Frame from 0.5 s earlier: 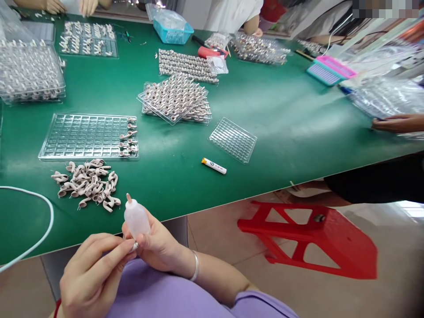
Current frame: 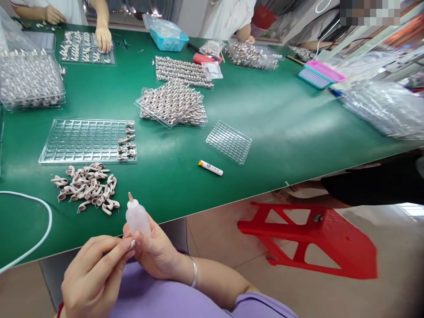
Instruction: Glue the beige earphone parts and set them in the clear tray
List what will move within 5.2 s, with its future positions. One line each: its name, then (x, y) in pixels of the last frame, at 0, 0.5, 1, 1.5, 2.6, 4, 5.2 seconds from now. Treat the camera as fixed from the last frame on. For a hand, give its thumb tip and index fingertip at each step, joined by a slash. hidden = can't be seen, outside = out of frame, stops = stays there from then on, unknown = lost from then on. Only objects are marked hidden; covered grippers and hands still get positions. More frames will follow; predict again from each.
translucent glue bottle: (137, 218) (135, 214) (136, 216) (139, 223) (141, 226) (139, 217) (186, 171)
beige earphone part: (132, 243) (132, 238) (133, 243) (132, 251) (134, 252) (132, 243) (121, 128)
left hand: (122, 252)/(134, 243) (124, 246)/(132, 238) (119, 252)/(132, 244) (116, 257)/(134, 252) unknown
right hand: (136, 235)/(131, 221) (133, 228)/(132, 222) (134, 234)/(128, 221) (134, 245)/(128, 222) (139, 249)/(129, 221) (140, 236)/(130, 220) (181, 179)/(181, 163)

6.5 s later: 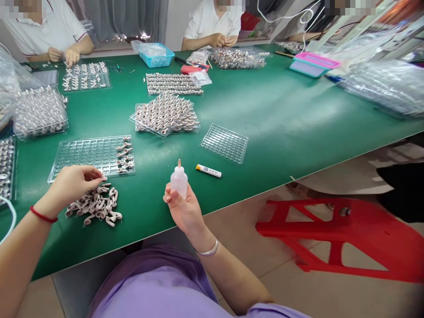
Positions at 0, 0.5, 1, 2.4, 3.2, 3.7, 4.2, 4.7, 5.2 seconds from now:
translucent glue bottle: (179, 181) (176, 182) (153, 197) (142, 238) (138, 227) (137, 235) (139, 241) (138, 236) (138, 236)
beige earphone part: (103, 179) (129, 183) (139, 191) stops
beige earphone part: hidden hidden (124, 204) (111, 238) (132, 252) (135, 258) (137, 266) (136, 261) (137, 259)
left hand: (105, 179)/(102, 182) (125, 184)/(125, 184) (127, 210)/(129, 204) (109, 245)/(112, 233) (120, 259)/(133, 248) (122, 261)/(138, 253) (124, 264)/(141, 257) (121, 263)/(138, 254) (121, 265)/(138, 255)
right hand: (172, 190)/(174, 178) (166, 191)/(170, 181) (144, 211)/(148, 190) (139, 253)/(135, 228) (133, 250)/(137, 224) (137, 257)/(134, 237) (139, 269)/(134, 240) (139, 262)/(133, 238) (139, 258)/(132, 237)

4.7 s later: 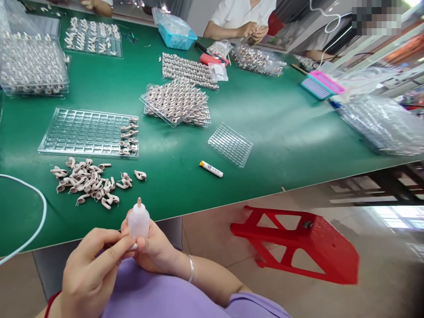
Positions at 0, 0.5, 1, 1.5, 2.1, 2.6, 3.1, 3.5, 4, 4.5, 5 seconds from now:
translucent glue bottle: (138, 221) (138, 221) (144, 222) (175, 186) stops
beige earphone part: (133, 246) (134, 245) (138, 249) (117, 236) (126, 250) (129, 253) (133, 253) (136, 256) (139, 259) (135, 259) (132, 263)
left hand: (116, 247)/(138, 240) (116, 248)/(137, 241) (117, 254)/(138, 244) (114, 241)/(120, 233) (127, 254)/(136, 249) (131, 255)/(140, 255) (134, 252)/(131, 280) (139, 256)/(135, 280) (141, 257)/(137, 281) (137, 255)/(134, 282) (142, 266)/(134, 285)
right hand: (139, 248)/(130, 222) (139, 245)/(129, 221) (145, 246)/(136, 220) (165, 194)/(178, 178) (130, 263)/(138, 254) (133, 264)/(141, 258) (137, 263)/(146, 259) (142, 265)/(149, 264) (144, 268)/(152, 266) (139, 262)/(140, 264) (139, 267)/(145, 275)

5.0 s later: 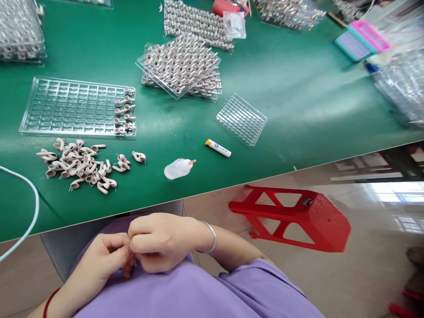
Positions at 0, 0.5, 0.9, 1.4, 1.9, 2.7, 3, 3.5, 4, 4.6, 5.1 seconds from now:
beige earphone part: (130, 247) (135, 245) (133, 248) (132, 236) (129, 240) (125, 242) (124, 241) (124, 239) (126, 244) (127, 243) (126, 248)
left hand: (140, 250)/(132, 268) (135, 243)/(134, 264) (136, 244)/(135, 262) (130, 238)/(139, 236) (128, 240)/(128, 208) (120, 245)/(107, 222) (121, 244)/(110, 239) (124, 245)/(124, 240) (123, 249)/(124, 246) (126, 247)/(125, 245) (123, 253)/(126, 250)
right hand: (137, 252)/(144, 258) (137, 250)/(140, 249) (143, 254)/(149, 256) (140, 248)/(143, 242) (139, 246)/(140, 243) (143, 253)/(146, 251) (139, 252)/(145, 248) (140, 250)/(137, 239) (141, 245)/(140, 246) (141, 261)/(138, 238) (142, 253)/(136, 247)

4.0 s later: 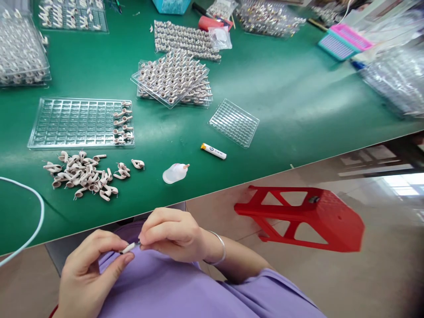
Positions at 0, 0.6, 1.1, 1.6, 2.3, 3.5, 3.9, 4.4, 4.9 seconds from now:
translucent glue bottle: (175, 173) (175, 173) (175, 173) (175, 173) (175, 173) (175, 173) (173, 175) (167, 186) (141, 219)
beige earphone part: (129, 247) (130, 246) (130, 250) (129, 252) (130, 254) (127, 252) (105, 230) (104, 226) (101, 218)
left hand: (127, 253)/(127, 250) (130, 250)/(128, 248) (127, 256)/(130, 252) (127, 258)/(130, 256) (126, 261)/(129, 258) (120, 254)/(124, 249) (99, 236)/(105, 229) (98, 233)/(103, 227) (98, 225)/(100, 217)
right hand: (143, 247)/(142, 248) (143, 261)/(140, 240) (144, 253)/(138, 249) (144, 252)/(138, 247) (140, 259)/(137, 251) (151, 252)/(147, 246) (165, 187)/(182, 166) (162, 196)/(167, 176) (138, 234)/(136, 211)

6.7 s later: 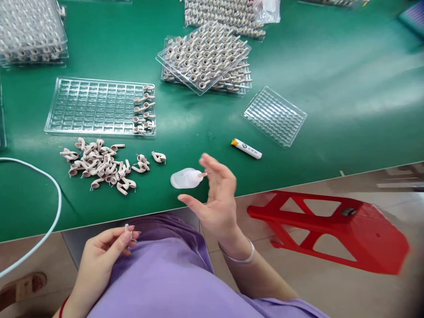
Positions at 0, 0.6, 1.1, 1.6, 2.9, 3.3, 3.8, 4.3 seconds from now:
beige earphone part: (128, 231) (135, 222) (137, 222) (134, 225) hidden hidden hidden (23, 235)
light blue utility knife: hidden hidden hidden hidden hidden hidden outside (51, 280)
left hand: (129, 234)/(133, 231) (138, 226)/(140, 228) (138, 224)/(139, 225) (139, 228)/(142, 231) unknown
right hand: (182, 194)/(207, 172) (143, 223)/(143, 226) (142, 222)/(142, 225) (140, 229)/(139, 230) unknown

